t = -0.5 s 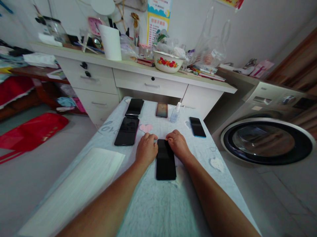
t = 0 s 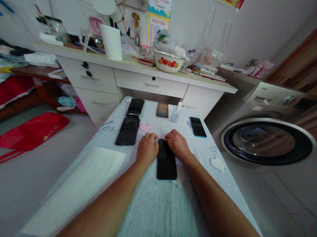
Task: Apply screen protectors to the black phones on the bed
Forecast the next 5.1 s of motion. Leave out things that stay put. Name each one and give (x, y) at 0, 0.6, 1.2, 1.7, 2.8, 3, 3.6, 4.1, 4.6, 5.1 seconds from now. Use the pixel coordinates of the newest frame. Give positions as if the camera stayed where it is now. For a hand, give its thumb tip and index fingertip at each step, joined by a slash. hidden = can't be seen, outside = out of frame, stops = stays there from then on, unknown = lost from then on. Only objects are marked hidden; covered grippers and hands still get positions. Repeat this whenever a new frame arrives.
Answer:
right hand: (168, 139)/(165, 140) (164, 138)/(162, 139) (167, 138)/(164, 139) (171, 141)/(169, 143) (175, 147)/(171, 149) (176, 156)/(172, 158) (175, 144)/(173, 144) (175, 144)/(173, 144) (176, 158)/(175, 159) (174, 145)/(172, 145)

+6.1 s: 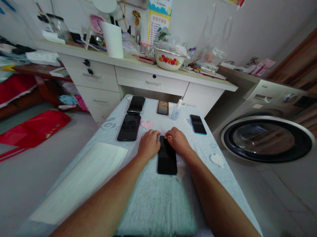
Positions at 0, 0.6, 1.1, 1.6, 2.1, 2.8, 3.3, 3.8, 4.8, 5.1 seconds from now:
right hand: (168, 136)/(165, 137) (175, 137)/(174, 138) (165, 136)/(163, 137) (162, 136)/(159, 137) (162, 135)/(160, 135) (161, 138)/(158, 140) (164, 138)/(159, 140) (165, 146)/(161, 148) (166, 140)/(162, 141) (165, 139)/(162, 141)

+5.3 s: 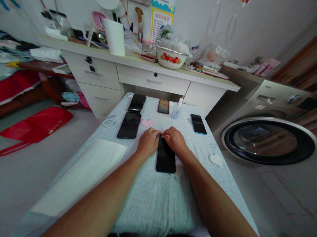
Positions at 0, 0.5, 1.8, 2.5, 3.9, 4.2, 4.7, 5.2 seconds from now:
right hand: (164, 136)/(162, 136) (163, 135)/(161, 136) (168, 136)/(166, 137) (166, 142)/(163, 144) (169, 135)/(167, 136) (169, 135)/(167, 136) (167, 140)/(163, 141) (170, 136)/(168, 138)

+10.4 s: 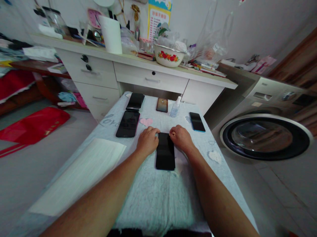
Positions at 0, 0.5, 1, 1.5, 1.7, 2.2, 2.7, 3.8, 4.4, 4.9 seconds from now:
right hand: (171, 134)/(170, 134) (164, 133)/(163, 134) (162, 132)/(161, 134) (161, 132)/(159, 134) (160, 133)/(158, 135) (160, 131)/(159, 132) (160, 134)/(157, 136) (163, 131)/(161, 133) (163, 131)/(161, 133) (168, 132)/(167, 133)

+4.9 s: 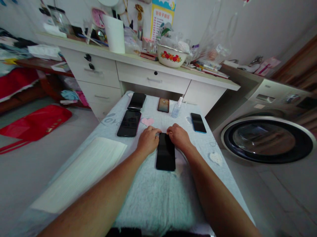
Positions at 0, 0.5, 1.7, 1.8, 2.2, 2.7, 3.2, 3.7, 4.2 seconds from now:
right hand: (169, 132)/(167, 133) (174, 133)/(172, 134) (174, 138)/(171, 139) (174, 139)/(171, 140) (173, 136)/(171, 137) (173, 135)/(171, 136) (174, 142)/(172, 142) (175, 144)/(173, 145) (173, 136)/(171, 136)

